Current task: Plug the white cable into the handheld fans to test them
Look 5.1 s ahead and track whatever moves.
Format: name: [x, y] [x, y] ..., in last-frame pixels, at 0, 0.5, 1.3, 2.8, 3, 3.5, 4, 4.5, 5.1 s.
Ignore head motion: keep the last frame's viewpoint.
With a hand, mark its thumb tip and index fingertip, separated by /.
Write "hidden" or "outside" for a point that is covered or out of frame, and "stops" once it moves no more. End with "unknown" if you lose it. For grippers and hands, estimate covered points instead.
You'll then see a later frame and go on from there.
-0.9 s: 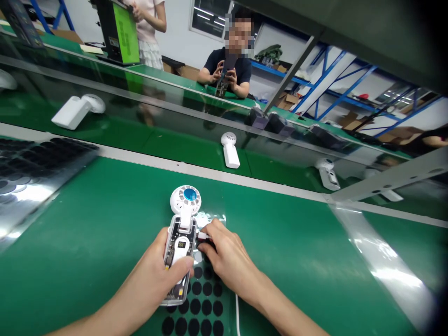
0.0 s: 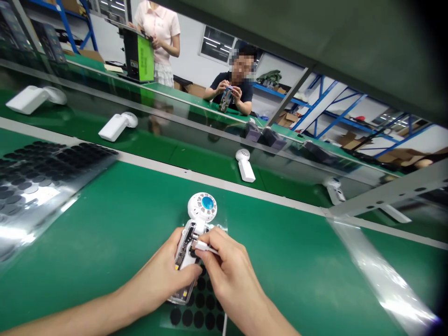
white charging cable: [209, 249] [206, 247] [202, 251] hidden [252, 237] [247, 300] [244, 312] [216, 249] [211, 247]
white handheld fan: [192, 245] [191, 244] [190, 244] [193, 145] stops
white handheld fan: [117, 126] [117, 126] [117, 126] [162, 132] [172, 143] [200, 266] [195, 246] [197, 242] [196, 247]
left hand: [193, 263]/[197, 244] [196, 261]/[198, 242] [196, 244]/[197, 238] [171, 138]/[163, 132] [174, 146]/[177, 150] [202, 238]/[209, 267] [204, 254]/[200, 240] [205, 254]/[201, 242] [202, 264]/[206, 236]
right hand: [201, 246]/[196, 258] [200, 245]/[195, 257] [208, 250]/[187, 245] unknown

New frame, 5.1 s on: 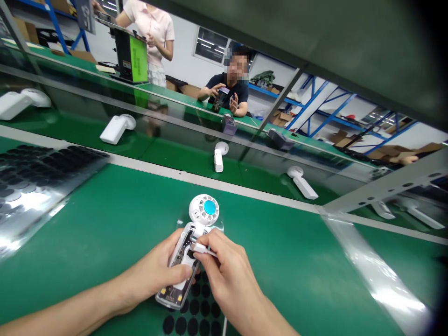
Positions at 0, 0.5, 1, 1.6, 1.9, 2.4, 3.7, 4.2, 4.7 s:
white charging cable: [205, 250] [202, 251] [199, 251] [219, 258] [222, 326] outside [257, 288] [238, 266] [225, 252]
white handheld fan: [188, 252] [185, 250] [180, 249] [179, 252] [182, 258] [185, 259] [199, 216] [243, 163] [243, 163]
white handheld fan: [117, 128] [117, 128] [117, 128] [117, 128] [117, 128] [117, 128] [117, 128] [156, 171] [190, 210]
left hand: [196, 268]/[200, 239] [195, 268]/[201, 240] [196, 253]/[199, 235] [190, 246]/[194, 241] [183, 239]/[190, 243] [192, 249]/[192, 239] [205, 218]/[201, 208] [205, 146]/[199, 132] [188, 203]/[200, 212]
right hand: [202, 250]/[197, 260] [200, 250]/[195, 259] [204, 250]/[186, 252] [207, 256]/[202, 253] [200, 253]/[197, 270] [196, 258]/[190, 281] [227, 238]/[232, 261] unknown

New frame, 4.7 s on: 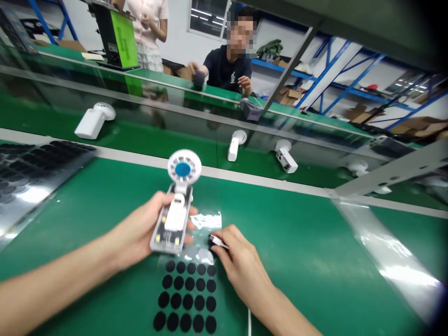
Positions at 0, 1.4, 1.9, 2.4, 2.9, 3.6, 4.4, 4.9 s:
white charging cable: [221, 244] [195, 240] [194, 240] [193, 254] [224, 332] outside [236, 302] [240, 264]
white handheld fan: [176, 203] [161, 249] [156, 249] [151, 252] [155, 264] [157, 284] [175, 256] [236, 144]
left hand: [177, 194]/[192, 204] [185, 267]/[195, 236] [185, 265]/[195, 236] [191, 243]/[195, 238] [185, 237]/[188, 246] [192, 260]/[190, 240] [197, 259]/[198, 233] [219, 136]/[212, 123]
right hand: [218, 244]/[210, 243] [189, 241]/[185, 252] [190, 240]/[184, 252] [196, 252]/[175, 252] [200, 252]/[200, 269] [192, 264]/[200, 274] [197, 245]/[209, 256] unknown

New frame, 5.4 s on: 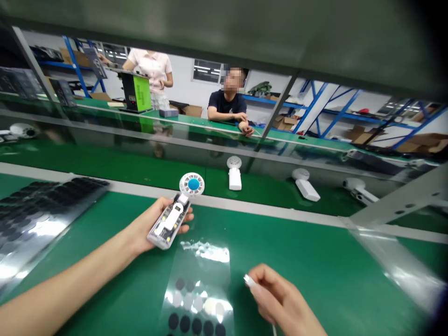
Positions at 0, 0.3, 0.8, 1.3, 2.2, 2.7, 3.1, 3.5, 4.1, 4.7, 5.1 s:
white charging cable: [250, 282] outside outside outside outside outside outside outside [180, 285] [180, 287] [176, 295]
white handheld fan: [175, 212] [165, 277] [167, 291] [171, 303] [161, 259] [155, 267] [168, 276] [171, 277] [171, 287] [169, 286] [165, 283]
left hand: [178, 202]/[190, 206] [166, 261]/[185, 270] [172, 276]/[182, 261] [177, 329]/[182, 267] [174, 275]/[171, 246] [168, 275]/[170, 261] [175, 284]/[174, 259] [176, 293]/[177, 255] [173, 306]/[183, 258] [176, 299]/[182, 259] [171, 294]/[180, 257]
right hand: [250, 280]/[251, 295] [188, 288]/[200, 299] [179, 297]/[192, 311] [179, 316]/[194, 324] [214, 291]/[218, 310] [204, 258]/[209, 261] [196, 285]/[190, 283] [193, 285]/[192, 297] [175, 284]/[167, 300] [173, 286]/[169, 302] [174, 290]/[162, 307]

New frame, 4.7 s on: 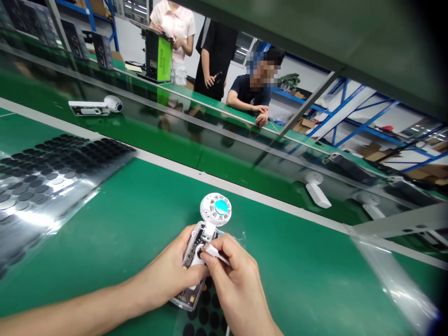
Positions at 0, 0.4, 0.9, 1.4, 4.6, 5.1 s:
white charging cable: [216, 253] [215, 258] [226, 251] [216, 251] hidden [287, 249]
white handheld fan: [200, 250] [198, 247] [201, 250] [201, 250] [250, 148] [250, 148]
white handheld fan: [94, 106] [94, 106] [94, 106] [94, 106] [202, 130] hidden
left hand: [210, 262]/[211, 231] [208, 257]/[210, 229] [207, 264]/[209, 230] [201, 267]/[209, 230] [197, 137]/[188, 148] unknown

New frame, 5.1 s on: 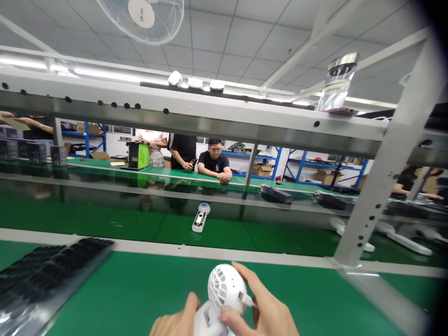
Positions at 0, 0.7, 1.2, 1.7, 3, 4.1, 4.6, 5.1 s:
white charging cable: [248, 301] outside outside hidden outside outside hidden hidden
white handheld fan: [217, 310] outside [175, 322] [174, 312] outside [170, 325] hidden hidden
right hand: [232, 309]/[230, 266] [222, 309]/[213, 278] [219, 318]/outside unknown

